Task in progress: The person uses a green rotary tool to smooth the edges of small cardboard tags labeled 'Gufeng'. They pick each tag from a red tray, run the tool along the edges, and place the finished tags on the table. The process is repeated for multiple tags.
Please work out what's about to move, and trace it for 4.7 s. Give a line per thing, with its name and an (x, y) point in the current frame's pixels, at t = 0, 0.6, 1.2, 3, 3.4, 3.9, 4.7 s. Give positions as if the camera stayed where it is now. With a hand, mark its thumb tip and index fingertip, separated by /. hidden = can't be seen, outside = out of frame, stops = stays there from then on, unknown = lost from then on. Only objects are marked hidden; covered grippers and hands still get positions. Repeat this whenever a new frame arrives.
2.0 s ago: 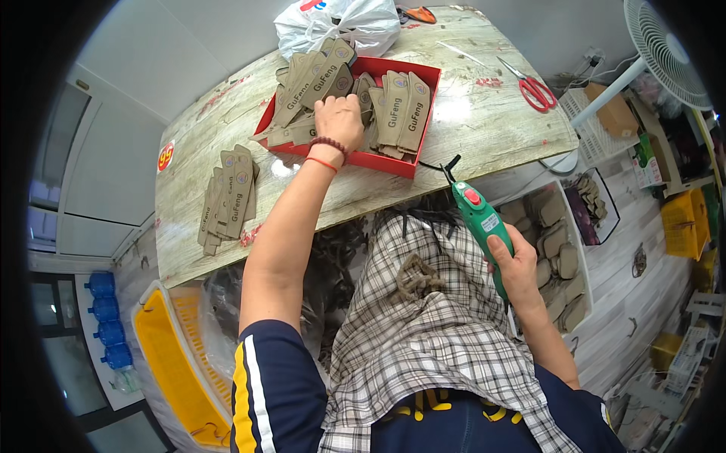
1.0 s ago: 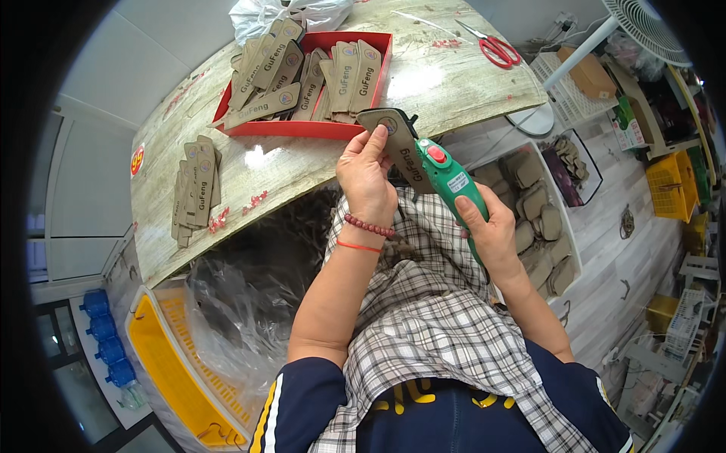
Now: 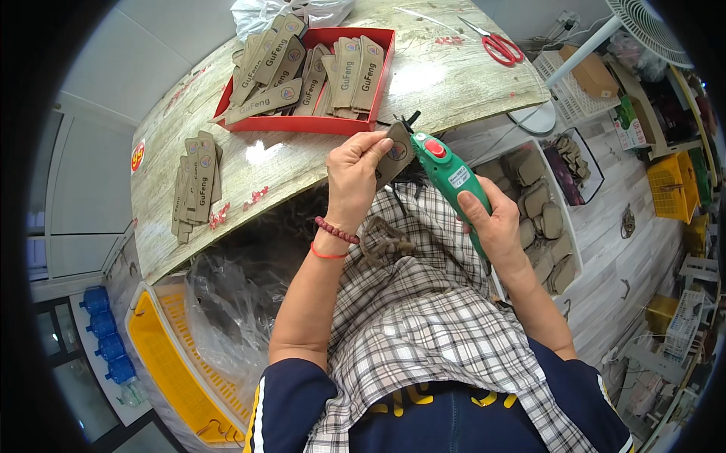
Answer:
green rotary tool: (453, 178) (453, 179) (437, 174) (451, 180) (457, 181) (442, 184) (453, 183)
GuFeng cardboard tag: (389, 159) (281, 169) (209, 184) stops
GuFeng cardboard tag: (265, 101) (265, 101) (265, 75) (391, 151) (385, 152) (362, 156) (227, 176)
GuFeng cardboard tag: hidden hidden hidden (282, 80) (282, 80) (282, 80) (291, 54)
left hand: (389, 142)/(392, 137) (247, 117)/(240, 101) (269, 79)/(266, 69) (383, 140)/(386, 129) (381, 141)/(387, 132) (362, 143)/(367, 137) (299, 54)/(287, 53)
right hand: (460, 194)/(457, 183) (462, 189)/(458, 183) (444, 189)/(445, 177) (459, 196)/(458, 186) (464, 197)/(463, 187) (450, 203)/(451, 184) (459, 194)/(459, 186)

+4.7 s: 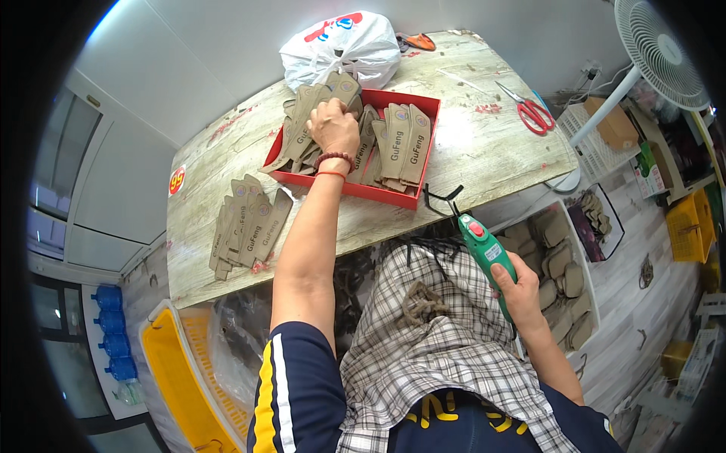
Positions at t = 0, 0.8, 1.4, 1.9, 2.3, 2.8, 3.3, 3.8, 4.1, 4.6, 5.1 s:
green rotary tool: (489, 254) (496, 248) (494, 250) (493, 250) (495, 250) (490, 252) (491, 255) (482, 238) (490, 250) (493, 251) (486, 256)
GuFeng cardboard tag: (346, 111) (454, 210) (441, 221) (439, 223) (434, 220) (317, 209) (279, 213) stops
GuFeng cardboard tag: (339, 89) (339, 89) (339, 89) (339, 89) (339, 89) (339, 89) (346, 88) (421, 185) (453, 214) (457, 238) (437, 222)
left hand: (353, 112)/(342, 110) (438, 185)/(438, 184) (437, 198)/(439, 193) (439, 207)/(441, 202) (438, 209)/(439, 203) (325, 200)/(329, 197) (347, 95)/(341, 87) (395, 156)/(395, 154) (431, 188)/(428, 188) (443, 212)/(443, 210) (425, 206)/(430, 198)
right hand: (493, 265)/(493, 255) (500, 264)/(498, 253) (501, 268)/(497, 256) (499, 266)/(496, 254) (501, 268)/(498, 255) (495, 266)/(491, 256) (496, 266)/(494, 257) (487, 254)/(488, 241) (495, 266)/(495, 255) (497, 268)/(495, 257) (493, 272)/(491, 261)

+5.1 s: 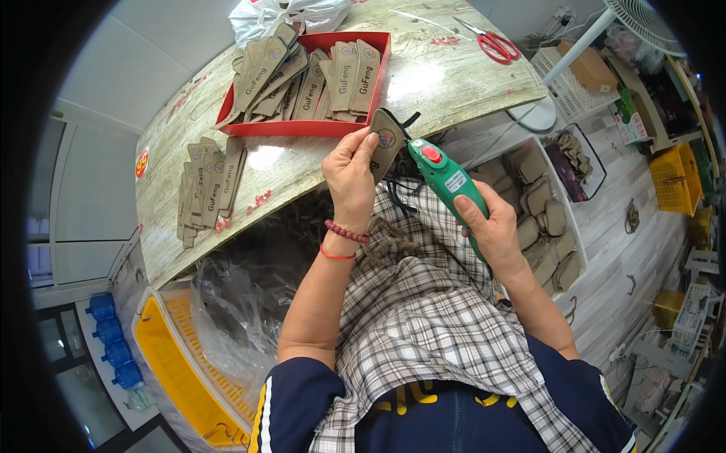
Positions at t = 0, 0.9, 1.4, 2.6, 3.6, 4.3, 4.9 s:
green rotary tool: (448, 182) (456, 180) (453, 179) (452, 173) (462, 177) (463, 173) (461, 181)
GuFeng cardboard tag: (383, 147) (237, 167) (235, 180) (235, 180) (235, 180) (235, 180) hidden
GuFeng cardboard tag: hidden hidden (269, 49) (379, 116) (398, 146) (397, 153) (242, 170)
left hand: (374, 136)/(379, 128) (232, 141)/(230, 136) (277, 64)/(269, 55) (353, 93)/(344, 97) (387, 126)/(384, 121) (392, 138)/(395, 132) (244, 146)/(243, 143)
right hand: (456, 198)/(455, 188) (465, 193)/(460, 185) (461, 192)/(459, 184) (458, 187)/(456, 177) (472, 193)/(467, 184) stops

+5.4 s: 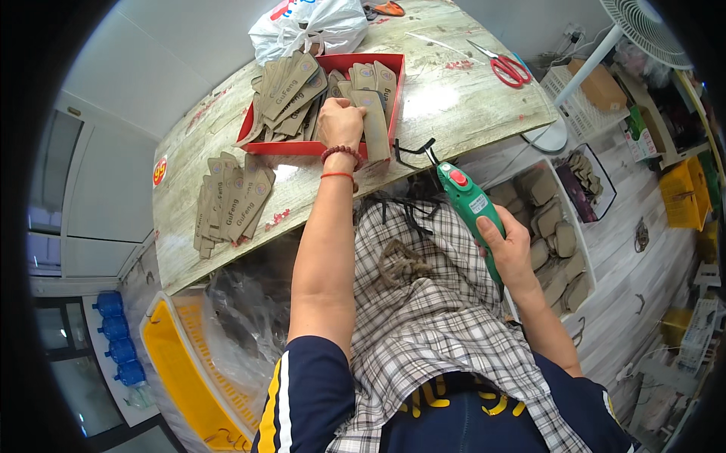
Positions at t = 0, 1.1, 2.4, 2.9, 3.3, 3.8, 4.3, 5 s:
GuFeng cardboard tag: (373, 125) (433, 164) (416, 175) (377, 180) (306, 190) (250, 201) stops
GuFeng cardboard tag: hidden hidden hidden hidden hidden (309, 68) (422, 154) (439, 188)
left hand: (363, 102)/(348, 105) (410, 139)/(409, 138) (406, 161)/(408, 151) (365, 163)/(370, 158) (265, 118)/(257, 113) (307, 75)/(301, 71) (397, 133)/(392, 134) (420, 162)/(418, 163)

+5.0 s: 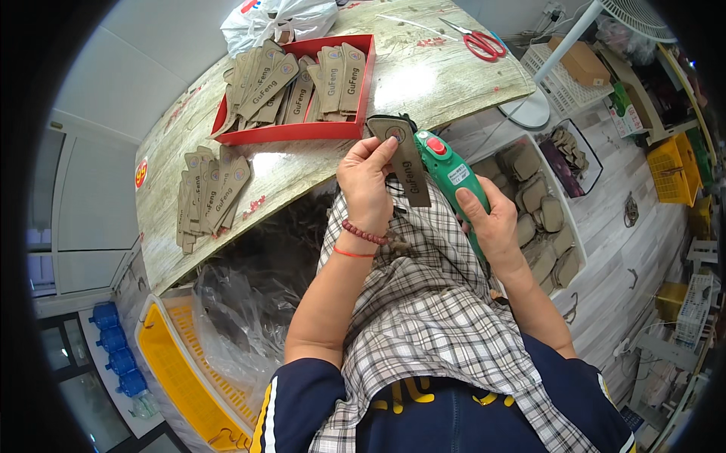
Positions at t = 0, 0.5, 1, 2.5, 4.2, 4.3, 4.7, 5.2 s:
green rotary tool: (451, 174) (443, 182) (447, 177) (432, 166) (451, 173) (451, 173) (445, 176) (441, 181)
GuFeng cardboard tag: (405, 160) (376, 144) (381, 157) (229, 186) (229, 186) (229, 186) (229, 186) hidden
GuFeng cardboard tag: (270, 86) (270, 86) (270, 86) (328, 93) (390, 152) (390, 152) (341, 154) (225, 189)
left hand: (390, 138)/(387, 139) (366, 132)/(369, 123) (378, 145)/(383, 137) (314, 80)/(314, 82) (386, 138)/(390, 132) (387, 139)/(391, 132) (338, 142)/(344, 138) (308, 83)/(302, 88)
right hand: (459, 191)/(457, 183) (452, 199)/(450, 189) (456, 196)/(452, 184) (438, 181)/(441, 170) (459, 190)/(456, 179) (460, 190)/(457, 179) (453, 193)/(451, 181) (449, 193)/(447, 185)

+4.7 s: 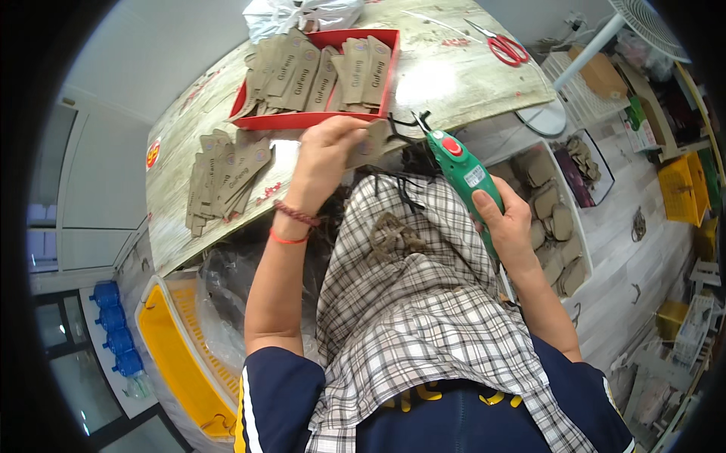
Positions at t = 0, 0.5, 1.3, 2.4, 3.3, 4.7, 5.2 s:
green rotary tool: (466, 176) (461, 181) (451, 160) (473, 175) (462, 175) (463, 172) (468, 172)
GuFeng cardboard tag: (365, 145) (241, 174) (241, 174) (241, 174) (241, 174) hidden hidden
GuFeng cardboard tag: hidden (329, 84) (323, 82) (429, 157) (405, 160) (239, 173) (239, 173)
GuFeng cardboard tag: hidden hidden hidden (347, 90) (347, 90) (398, 126) (423, 138)
left hand: (361, 134)/(367, 130) (329, 73)/(323, 78) (303, 64)/(297, 67) (406, 127)/(402, 129) (402, 141)/(404, 138) (373, 99)/(374, 98) (402, 117)/(401, 117)
right hand: (473, 192)/(470, 181) (469, 193)/(466, 184) (456, 174)/(456, 167) (480, 193)/(476, 182) (471, 191)/(468, 180) (469, 188)/(469, 179) (475, 189)/(474, 180)

